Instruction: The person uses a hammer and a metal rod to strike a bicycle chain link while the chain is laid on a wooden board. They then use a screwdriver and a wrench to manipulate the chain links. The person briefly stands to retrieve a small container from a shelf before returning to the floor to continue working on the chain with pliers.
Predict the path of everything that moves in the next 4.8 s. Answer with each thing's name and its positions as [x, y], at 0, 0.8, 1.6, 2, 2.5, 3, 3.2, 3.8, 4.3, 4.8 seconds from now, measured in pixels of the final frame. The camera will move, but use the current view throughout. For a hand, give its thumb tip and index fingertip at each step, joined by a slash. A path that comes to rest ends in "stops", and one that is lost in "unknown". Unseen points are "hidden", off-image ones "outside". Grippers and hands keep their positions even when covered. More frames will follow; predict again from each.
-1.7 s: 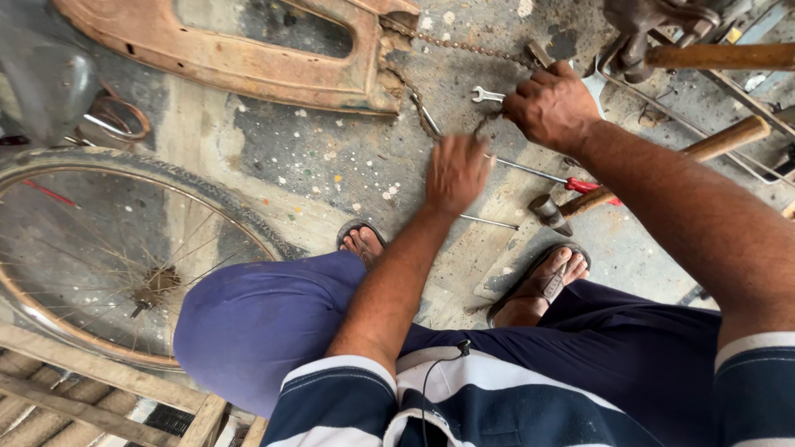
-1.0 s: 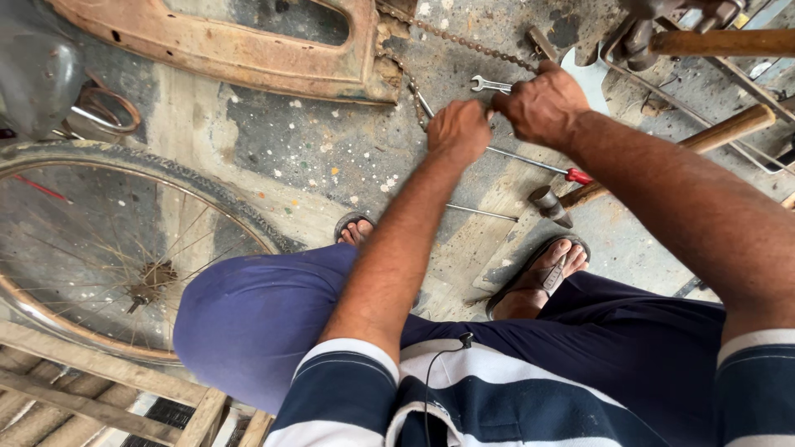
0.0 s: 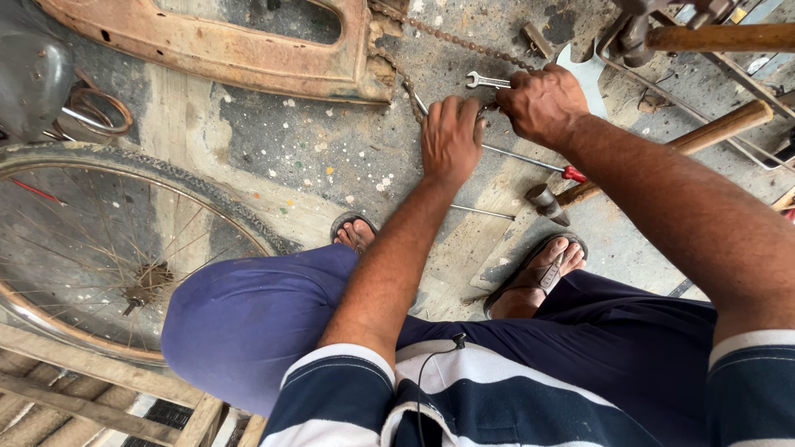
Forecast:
rusty bicycle chain: [492, 53] [493, 61] [506, 60] [501, 57] [510, 79] [507, 87] [503, 87] [493, 84] [523, 98] [523, 98]
wooden-handled hammer: [646, 163] [646, 163] [646, 163] [646, 163] [647, 168] [667, 183] [652, 191] [639, 190] [655, 174] [626, 218]
thin metal rod: [482, 211] [456, 155] [470, 114] [488, 123] [510, 113] [518, 110] [516, 108] [507, 103] [500, 98] [460, 80]
left hand: [482, 119]/[471, 112] [452, 159]/[461, 163] [486, 110]/[478, 104] [484, 112]/[497, 99] [486, 103]/[515, 90] [486, 102]/[513, 92] [491, 102]/[521, 84] [483, 111]/[518, 84] [492, 94]/[497, 74] [456, 44]/[456, 39]
right hand: [535, 115]/[516, 103] [524, 108]/[518, 101] [520, 108]/[512, 99] [511, 106]/[507, 97] [587, 206]/[580, 187] [631, 199]/[653, 157] [584, 184]/[612, 153] [576, 181]/[603, 158] [598, 181]/[625, 160] [573, 199]/[585, 174]

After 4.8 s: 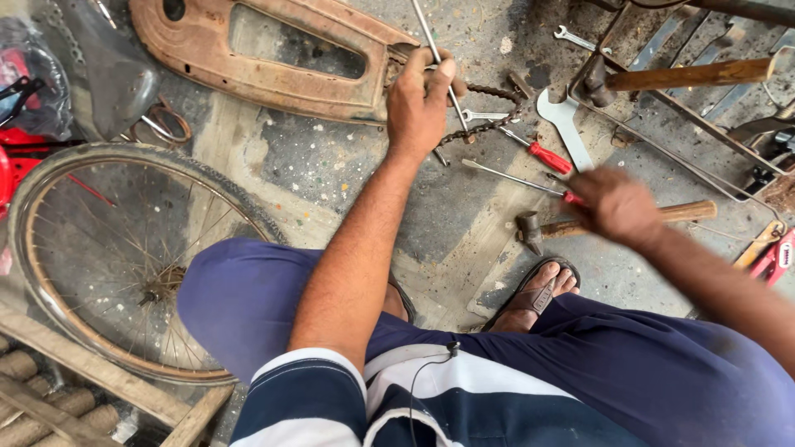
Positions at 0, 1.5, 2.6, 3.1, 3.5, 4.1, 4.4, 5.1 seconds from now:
rusty bicycle chain: [507, 97] [496, 99] [492, 84] [490, 74] [460, 86] [430, 109] [420, 105] [424, 82]
thin metal rod: [441, 65] [457, 231] stops
left hand: [446, 60]/[448, 62] [499, 141]/[496, 142] [495, 128]/[495, 123] [488, 116]/[490, 110] [441, 130]/[436, 126] [409, 145]/[415, 142] [403, 140]/[411, 139] [400, 142]/[409, 142]
right hand: [554, 205]/[564, 184] [502, 136]/[504, 133] [502, 124]/[506, 118] [497, 109]/[502, 106] [458, 136]/[459, 125] [423, 149]/[429, 153] [417, 144]/[425, 152] [413, 139]/[416, 134]

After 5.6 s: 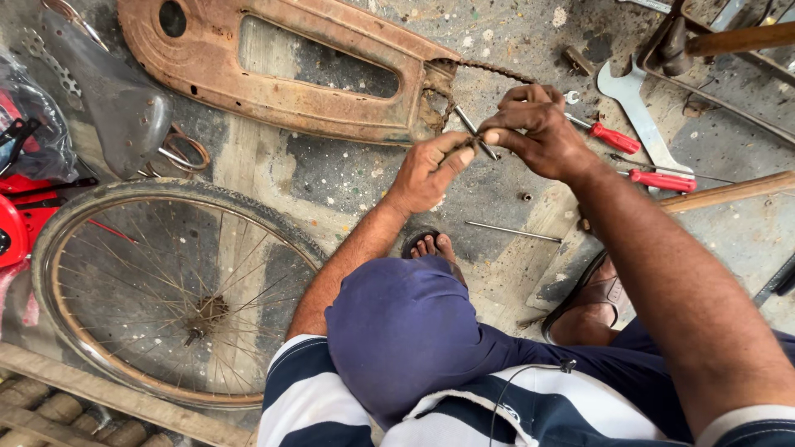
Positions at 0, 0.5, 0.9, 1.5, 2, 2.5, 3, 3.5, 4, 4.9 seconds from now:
rusty bicycle chain: [503, 73] [521, 74] [560, 87] [565, 78] [582, 30] [580, 17] outside outside outside outside
red pliers with dark grips: hidden hidden outside outside outside [558, 143] [528, 125] [523, 139] [515, 151] [531, 142]
rusty chain guard: [286, 65] [286, 65] [286, 65] [286, 65] [286, 65] [286, 65] [286, 65] [292, 21] [302, 25] [302, 25]
left hand: [469, 153]/[474, 143] [478, 143]/[477, 141] [502, 126]/[490, 133] [508, 115]/[499, 126] [515, 78]/[519, 81] [525, 52]/[535, 42] [519, 42]/[528, 31] [526, 22]/[507, 42] [500, 39]/[494, 64] [505, 36]/[515, 59]
right hand: [485, 139]/[482, 134] [486, 142]/[492, 129] [723, 187]/[735, 151] [770, 253]/outside outside [532, 167]/[516, 142] [503, 148]/[483, 127] [482, 174]/[470, 183] [483, 186]/[474, 194] [520, 164]/[458, 169]

